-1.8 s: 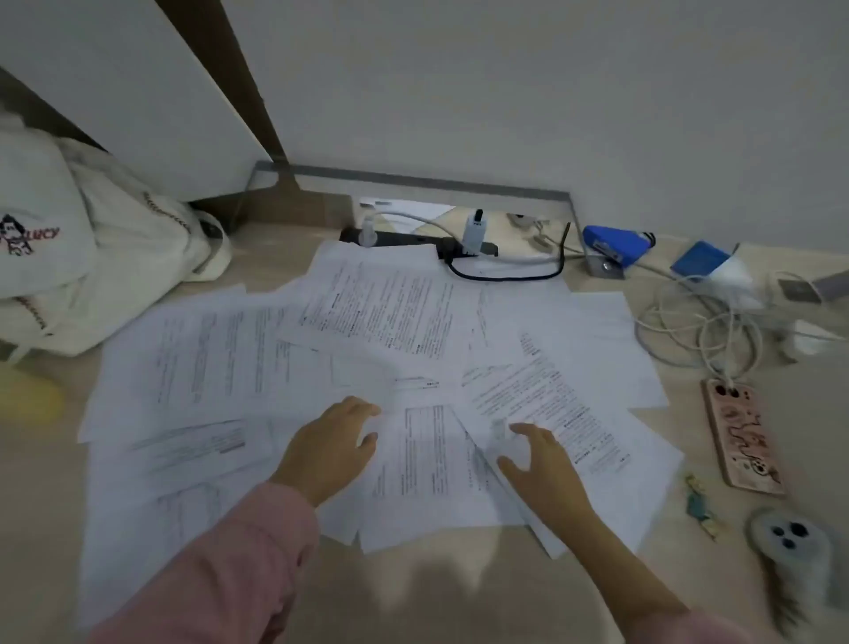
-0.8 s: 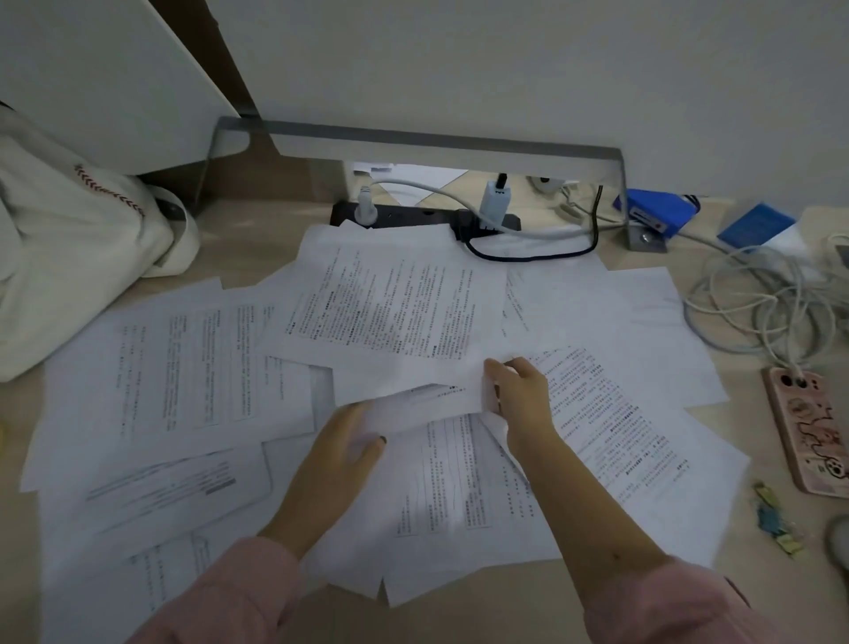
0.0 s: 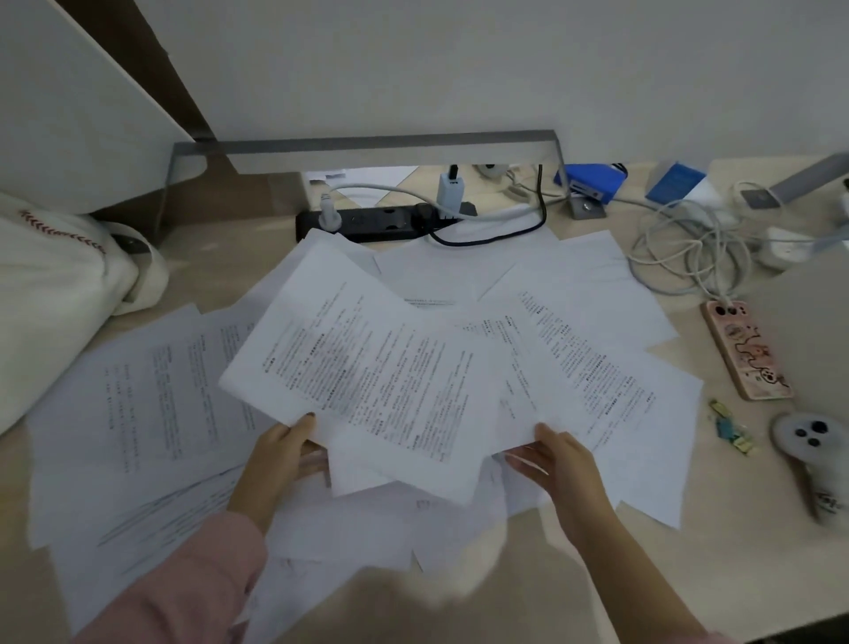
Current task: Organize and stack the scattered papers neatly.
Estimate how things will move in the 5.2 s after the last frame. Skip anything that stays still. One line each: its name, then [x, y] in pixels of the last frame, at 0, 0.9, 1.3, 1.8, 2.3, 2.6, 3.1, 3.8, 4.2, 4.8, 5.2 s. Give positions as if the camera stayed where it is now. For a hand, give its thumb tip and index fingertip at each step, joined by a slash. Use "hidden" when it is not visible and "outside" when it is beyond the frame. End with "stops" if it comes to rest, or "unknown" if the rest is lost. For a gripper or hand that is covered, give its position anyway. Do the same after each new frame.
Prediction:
stack of printed white papers: [378, 374] [359, 523] [309, 515] [302, 523] [297, 541] [259, 569] [235, 565] [311, 511] [447, 433] [464, 438] [471, 438]
printed white paper sheet: hidden [397, 321] [397, 321] [400, 390] [460, 336] [356, 445] [376, 505] [320, 501] [453, 432] [474, 437] [477, 437]
left hand: [316, 410]/[326, 404] [286, 445]/[300, 443] [233, 463]/[249, 459] [220, 485]/[222, 471] [204, 513]/[194, 479] [190, 522]/[203, 508] [175, 482]/[202, 479] [273, 456]/[278, 437] [370, 411]/[374, 400] [393, 431]/[381, 414] [398, 448]/[392, 429]
right hand: [536, 428]/[525, 435] [479, 454]/[453, 429] [490, 433]/[502, 415] [461, 438]/[454, 436] [533, 388]/[518, 377] [452, 462]/[436, 461] [422, 374]/[402, 369] [319, 400]/[290, 359] [590, 404]/[611, 377] [638, 373]/[647, 367] [649, 409]/[638, 385]

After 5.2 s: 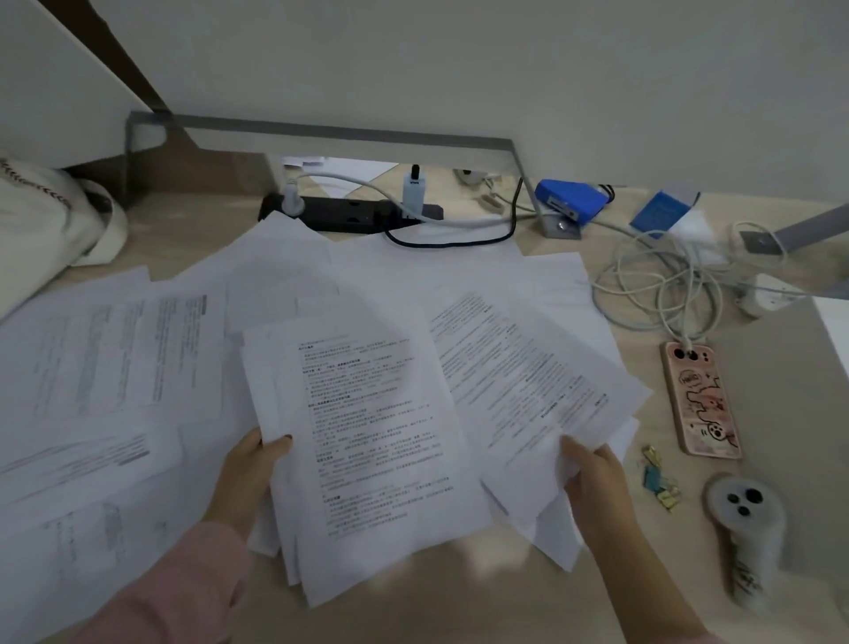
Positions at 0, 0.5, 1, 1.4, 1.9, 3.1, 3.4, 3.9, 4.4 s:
stack of printed white papers: [371, 438] [352, 513] [326, 450] [367, 421] [358, 432] [348, 466] [346, 468] [368, 453] [367, 418]
printed white paper sheet: [378, 438] [367, 516] hidden hidden hidden hidden hidden hidden hidden
printed white paper sheet: [524, 392] [419, 401] [400, 429] [371, 420] [361, 430] [345, 474] [341, 482] hidden hidden
white paper sheet with text boxes: hidden [521, 393] [521, 393] [521, 393] [532, 432] [423, 410] [405, 417] [361, 461] [364, 415]
left hand: [293, 434]/[298, 416] [276, 437]/[290, 429] [299, 399]/[303, 398] [303, 421]/[304, 397] [286, 425]/[298, 411] [294, 408]/[306, 414] [297, 433]/[308, 427] [304, 432]/[308, 425] [290, 400]/[298, 399]
right hand: [562, 442]/[561, 415] [514, 424]/[501, 404] [414, 320]/[398, 309] [365, 309]/[359, 276] [538, 402]/[577, 381] [400, 485]/[405, 483] [385, 448]/[383, 455] [360, 429]/[348, 417] [526, 336]/[536, 327]

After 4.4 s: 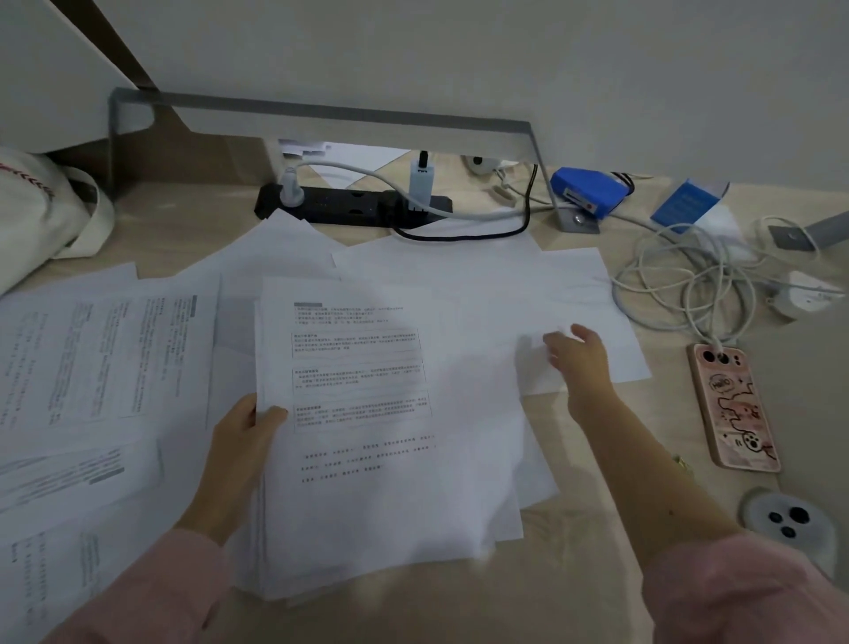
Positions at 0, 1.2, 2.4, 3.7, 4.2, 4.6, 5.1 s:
stack of printed white papers: [371, 425] [373, 412] [347, 425] [354, 426] [370, 435] [360, 425] [364, 422]
white paper sheet with text boxes: [369, 425] [369, 397] [346, 409] [356, 410] hidden hidden hidden
white paper sheet with text boxes: [444, 272] [509, 318] [478, 381] [617, 337] [369, 422] [358, 420] [359, 415]
white paper sheet with text boxes: [557, 319] [529, 318] [564, 405] [505, 465] [505, 465] [509, 405] [566, 361]
left hand: [287, 405]/[295, 404] [288, 400]/[300, 399] [292, 409]/[294, 397] [292, 409]/[289, 391] [269, 374]/[278, 376] [296, 407]/[296, 398] [294, 411]/[297, 397]
right hand: [545, 336]/[554, 328] [581, 355]/[648, 364] [588, 469]/[551, 461] [649, 442]/[636, 432] [466, 453]/[456, 445] [552, 454]/[613, 450] [645, 425]/[634, 417]

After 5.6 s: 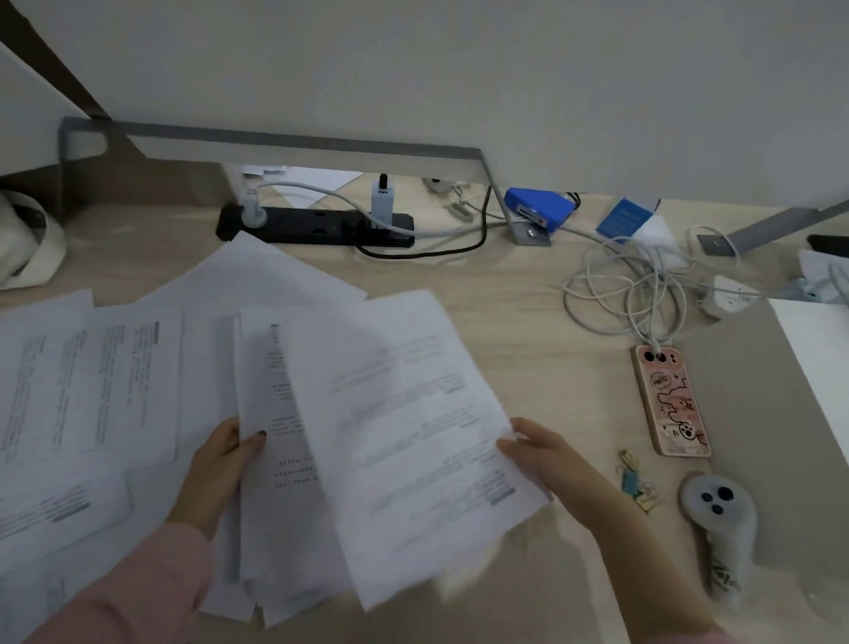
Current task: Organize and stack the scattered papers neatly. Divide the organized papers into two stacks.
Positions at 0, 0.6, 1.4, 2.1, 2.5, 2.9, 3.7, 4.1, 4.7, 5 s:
stack of printed white papers: [292, 465] [307, 452] [290, 413] [358, 337] [399, 466] [412, 504] [494, 482] [549, 532] [396, 483] [396, 483]
white paper sheet with text boxes: [281, 445] [298, 430] hidden hidden hidden hidden hidden hidden hidden hidden
white paper sheet with text boxes: [411, 438] [411, 427] [320, 432] [384, 341] [405, 435] [416, 477] [481, 461] [538, 525] [505, 501] [505, 501]
left hand: [264, 434]/[269, 418] [247, 404]/[263, 416] [266, 426]/[268, 423] [282, 386]/[273, 400] [318, 425]/[308, 393] [319, 445]/[304, 464] [391, 453]/[399, 442] [451, 492]/[453, 512] [337, 495]/[359, 501] [123, 549]/[143, 530]
right hand: [499, 444]/[487, 441] [445, 346]/[431, 335] [274, 386]/[232, 360] [468, 379]/[463, 337] [485, 430]/[487, 391] [493, 452]/[486, 446] [566, 446]/[554, 441] [598, 489]/[598, 470] [514, 457]/[497, 444] [316, 461]/[292, 465]

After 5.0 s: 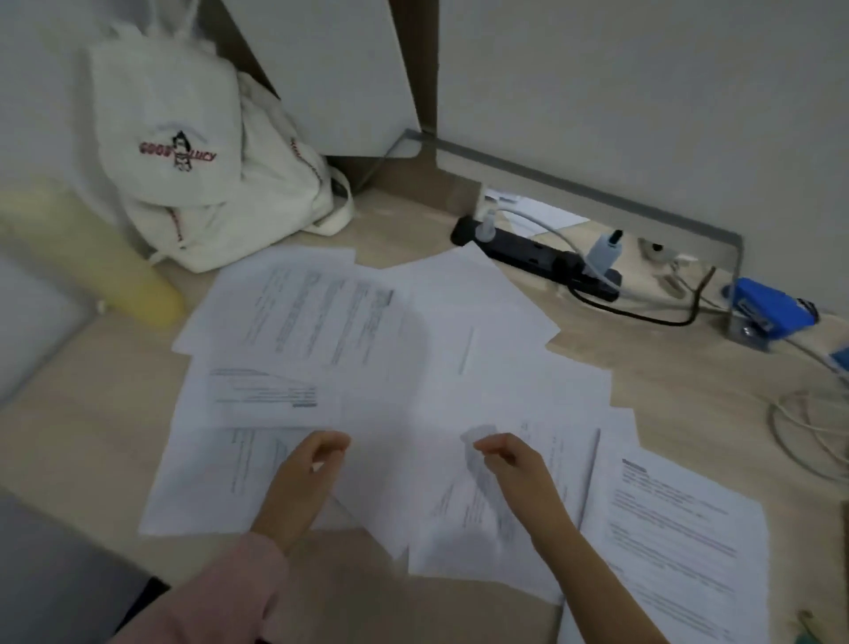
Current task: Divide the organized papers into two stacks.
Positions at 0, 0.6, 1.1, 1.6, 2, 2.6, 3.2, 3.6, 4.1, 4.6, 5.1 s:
small bunch of printed worksheets: [312, 319] [296, 327] [298, 336] [359, 363] [398, 373] [373, 423] [353, 416] [344, 411] [329, 365] [230, 423] [227, 428]
printed white paper sheet: [398, 432] [398, 432] [398, 432] [398, 432] [398, 432] [398, 432] [398, 432] [398, 432] [398, 432] [398, 432] [359, 414]
left hand: [339, 450]/[355, 443] [231, 404]/[177, 390] [209, 380]/[215, 378] [280, 368]/[284, 348] [293, 362]/[292, 339] [354, 338]/[355, 327] [349, 338]/[348, 324] [340, 312]/[333, 299] [257, 317]/[260, 293] [155, 403]/[164, 381] [158, 409]/[168, 388]
right hand: [491, 454]/[472, 448] [354, 375]/[350, 381] [333, 388]/[331, 382] [442, 435]/[429, 419] [463, 420]/[470, 414] [462, 387]/[457, 377] [467, 348]/[447, 350] [427, 298]/[408, 314] [367, 373]/[368, 355] [401, 413]/[423, 387] [318, 485]/[344, 421]

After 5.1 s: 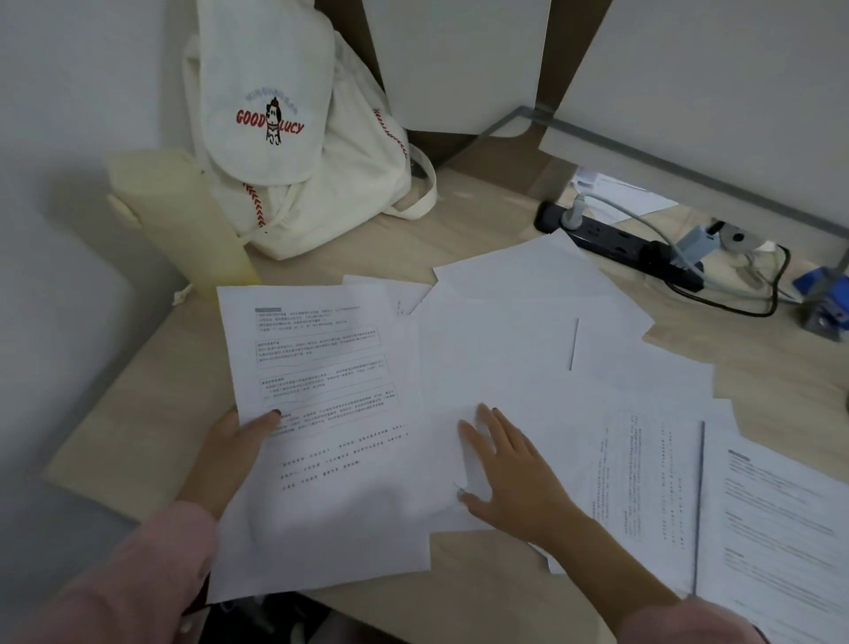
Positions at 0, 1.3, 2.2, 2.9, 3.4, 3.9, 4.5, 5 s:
small bunch of printed worksheets: [325, 425] [346, 434] [337, 439] [368, 439] [359, 438] [375, 434] [397, 466] [377, 401]
printed white paper sheet: [484, 412] [477, 443] [409, 449] [377, 429] [370, 426] [384, 421] [401, 468] [390, 367]
white paper sheet with text boxes: hidden hidden [500, 329] [511, 339] [509, 344] [540, 313] [497, 376] [460, 441]
left hand: [280, 411]/[280, 387] [327, 399]/[326, 384] [351, 389]/[359, 382] [310, 417]/[321, 408] [307, 420]/[313, 422] [311, 412]/[307, 415] [354, 393]/[365, 395] [356, 364]/[371, 388]
right hand: [454, 487]/[462, 418] [552, 422]/[535, 423] [402, 402]/[379, 387] [507, 384]/[529, 358] [491, 399]/[485, 393] [629, 340]/[631, 325] [609, 388]/[594, 373] [517, 331]/[509, 346]

